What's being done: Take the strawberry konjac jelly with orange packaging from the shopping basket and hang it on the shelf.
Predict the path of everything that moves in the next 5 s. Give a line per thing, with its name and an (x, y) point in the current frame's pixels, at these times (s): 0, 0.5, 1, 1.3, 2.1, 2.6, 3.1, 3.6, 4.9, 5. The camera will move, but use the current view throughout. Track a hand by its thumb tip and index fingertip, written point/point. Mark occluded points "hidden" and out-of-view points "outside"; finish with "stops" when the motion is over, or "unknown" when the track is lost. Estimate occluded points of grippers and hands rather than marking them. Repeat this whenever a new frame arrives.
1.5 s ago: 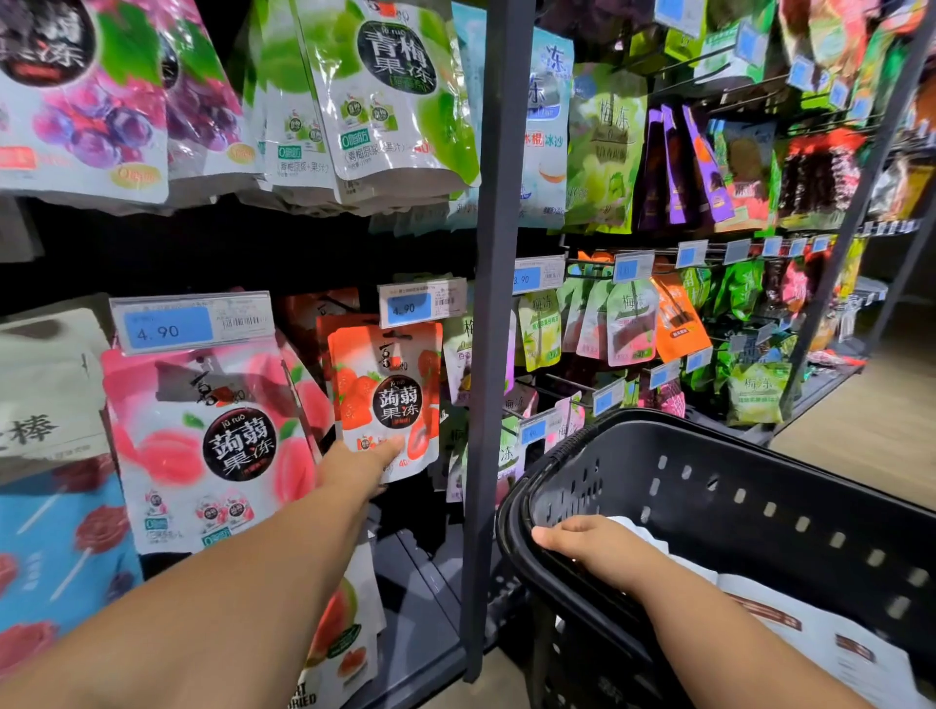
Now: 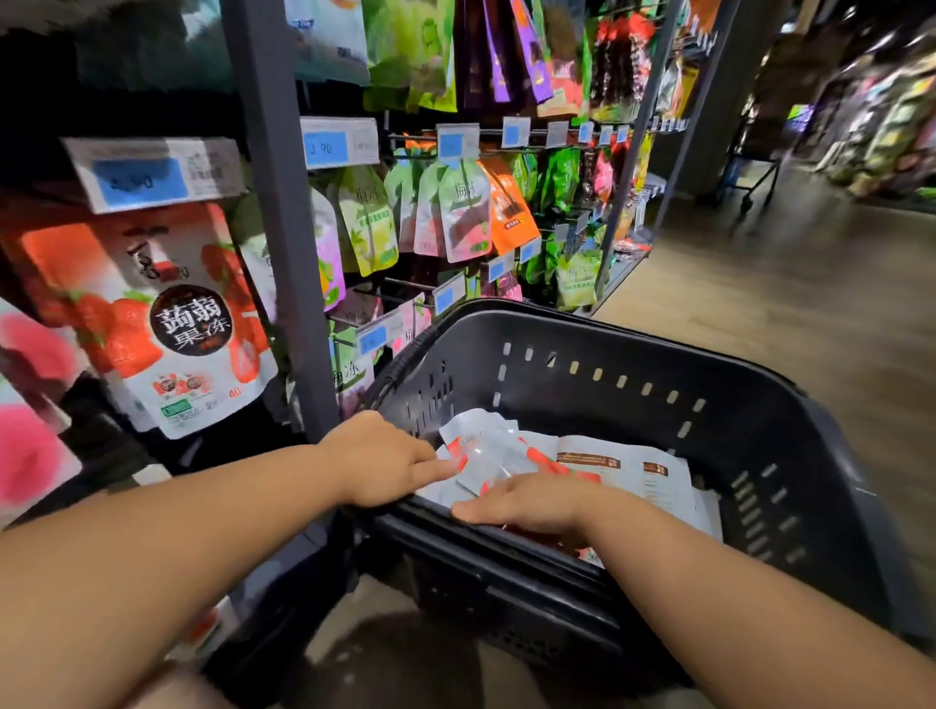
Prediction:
orange strawberry konjac jelly pouch: (507, 460) (507, 460) (499, 500) (499, 501) (437, 518) (419, 469) (390, 428) (394, 432) (401, 420) (401, 419)
orange strawberry konjac jelly pouch: hidden (463, 582) (463, 582) (463, 582) (463, 582) (463, 582) (463, 582) (464, 563) (483, 468) (494, 467)
left hand: (453, 461)/(439, 468) (442, 491)/(407, 494) (423, 511)/(392, 516) (425, 515)/(395, 517) (443, 571)/(424, 501) (434, 495)/(351, 512) (394, 460)/(370, 489) (395, 458)/(341, 501) (406, 441)/(363, 463) (407, 441)/(361, 465)
right hand: (444, 507)/(461, 537) (515, 552)/(529, 552) (540, 587)/(531, 502) (544, 549)/(546, 549) (470, 463)/(455, 459) (456, 375)/(457, 372) (522, 540)/(534, 524) (531, 548)/(546, 546) (543, 459)/(543, 435) (549, 444)/(554, 441)

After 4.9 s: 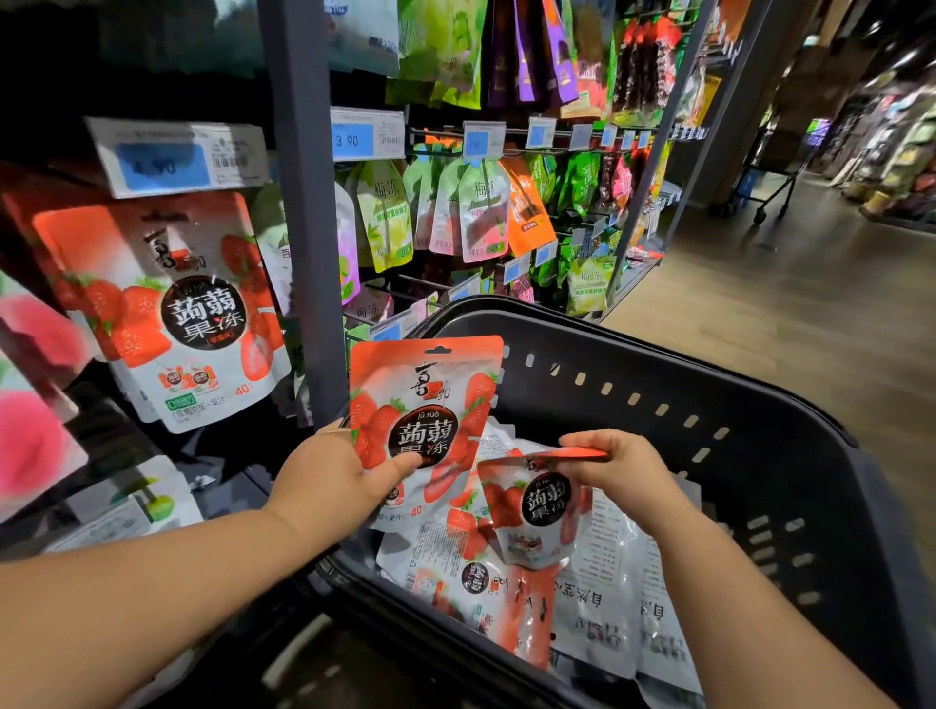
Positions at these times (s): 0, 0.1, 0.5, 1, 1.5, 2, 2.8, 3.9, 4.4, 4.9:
orange strawberry konjac jelly pouch: (423, 430) (423, 429) (439, 402) (463, 359) (355, 319) (219, 346) (171, 333) (179, 331) (103, 302) (103, 302)
orange strawberry konjac jelly pouch: (537, 504) (547, 504) (561, 410) (588, 322) (438, 287) (253, 299) (229, 318) (259, 335) (214, 340) (167, 322)
left hand: (421, 447)/(372, 466) (422, 448)/(370, 468) (434, 420)/(372, 452) (468, 377)/(415, 407) (385, 330)/(352, 366) (287, 356)/(264, 368) (168, 322)/(161, 330) (166, 313)/(175, 336) (133, 313)/(70, 287) (213, 357)/(143, 287)
right hand: (556, 471)/(557, 446) (563, 456)/(568, 452) (584, 378)/(587, 372) (621, 306)/(617, 304) (477, 244)/(477, 243) (354, 254)/(349, 258) (325, 417)/(336, 366) (317, 412)/(333, 363) (262, 403)/(279, 353) (227, 371)/(231, 340)

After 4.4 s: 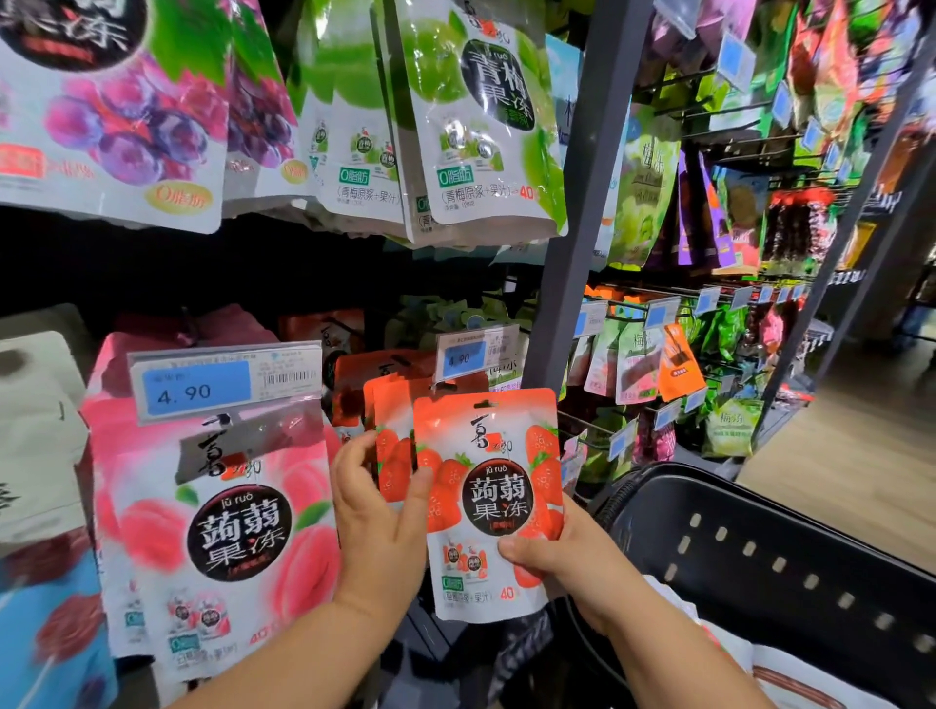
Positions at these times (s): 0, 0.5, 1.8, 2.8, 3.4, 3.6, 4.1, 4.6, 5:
orange strawberry konjac jelly pouch: (491, 503) (455, 480) (444, 463) (451, 465) stops
left hand: (427, 466)/(381, 435) (458, 501)/(430, 443) (449, 527)/(465, 457) (622, 594)/(623, 553) (595, 641)/(618, 598) (592, 647)/(618, 603) (587, 650)/(614, 609) (588, 651)/(613, 609) (594, 670)/(612, 615)
right hand: (494, 552)/(496, 498) (463, 513)/(460, 481) (514, 536)/(527, 539) (596, 661)/(642, 687) outside outside outside outside outside/(712, 703)

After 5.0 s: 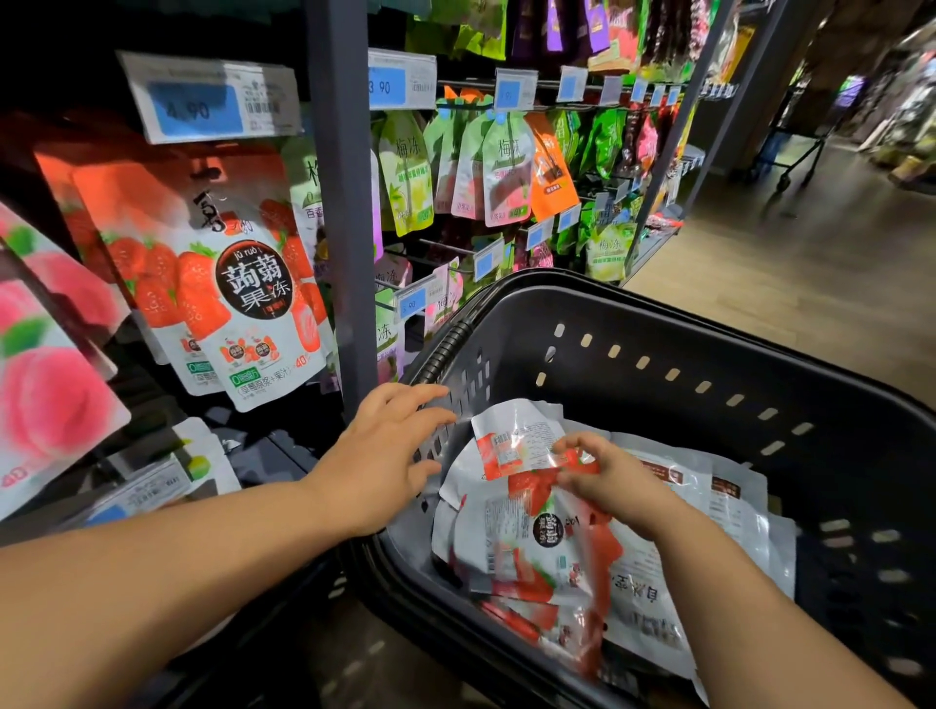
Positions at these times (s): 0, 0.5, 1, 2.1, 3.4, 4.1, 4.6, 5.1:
orange strawberry konjac jelly pouch: (526, 534) (533, 466) (544, 449) (458, 405) (382, 392) (378, 385) (379, 381) (332, 319)
orange strawberry konjac jelly pouch: (519, 443) (519, 443) (519, 443) (540, 488) (476, 473) (493, 467) (512, 458) (528, 422)
left hand: (440, 458)/(458, 410) (453, 466)/(459, 410) (453, 465)/(459, 407) (465, 466)/(442, 416) (410, 446)/(396, 410) (416, 440)/(396, 402) (420, 441)/(397, 404) (401, 400)/(387, 382)
right hand: (556, 478)/(552, 462) (569, 452)/(561, 423) (567, 418)/(575, 420) (559, 473)/(573, 471) (485, 532)/(482, 453) (530, 457)/(504, 448) (514, 435)/(517, 432) (550, 370)/(553, 384)

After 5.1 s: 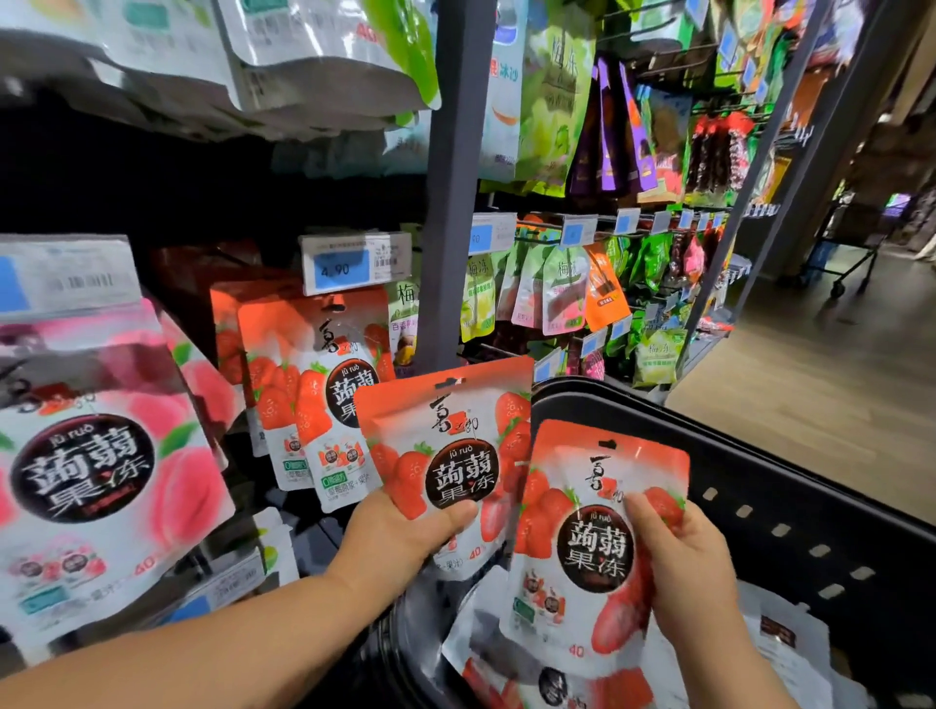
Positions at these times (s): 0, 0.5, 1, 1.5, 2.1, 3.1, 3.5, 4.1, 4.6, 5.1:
orange strawberry konjac jelly pouch: (456, 468) (441, 475) (397, 445) (363, 419) (350, 404) (259, 353) stops
orange strawberry konjac jelly pouch: (592, 545) (537, 525) (490, 469) (495, 444) (484, 453) (405, 440) (368, 412) (348, 401) (338, 399) (313, 371)
left hand: (470, 513)/(458, 494) (475, 518)/(456, 513) (439, 465)/(439, 456) (351, 405)/(347, 449) (335, 386)/(340, 425) (291, 425)/(286, 408) (271, 400)/(294, 405) (356, 419)/(269, 381) (344, 413)/(284, 356) (311, 396)/(258, 335)
right hand: (616, 494)/(619, 508) (561, 462)/(567, 482) (499, 556)/(506, 493) (501, 516)/(502, 466) (497, 520)/(493, 468) (411, 509)/(428, 454) (382, 450)/(401, 424) (365, 438)/(376, 426) (347, 470)/(368, 398) (321, 432)/(339, 371)

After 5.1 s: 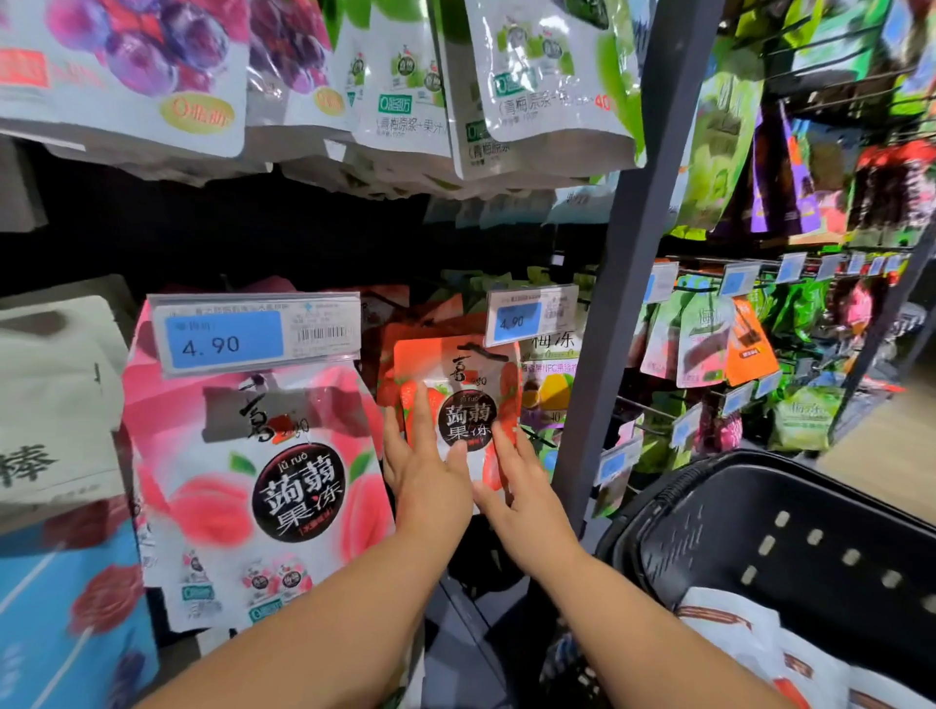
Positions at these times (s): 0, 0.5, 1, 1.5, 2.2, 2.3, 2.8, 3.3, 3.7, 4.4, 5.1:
left hand: (458, 440)/(418, 377) (437, 455)/(405, 379) (466, 473)/(448, 394) (596, 527)/(586, 471) (632, 597)/(610, 529) (627, 604)/(604, 530) (635, 612)/(608, 534) (642, 613)/(611, 533) (643, 609)/(613, 529) (649, 610)/(617, 530) (711, 664)/(651, 545)
right hand: (466, 478)/(489, 418) (460, 469)/(481, 419) (537, 498)/(523, 460) (661, 598)/(655, 573) (631, 700)/outside outside outside outside outside outside (824, 594)/(844, 609)

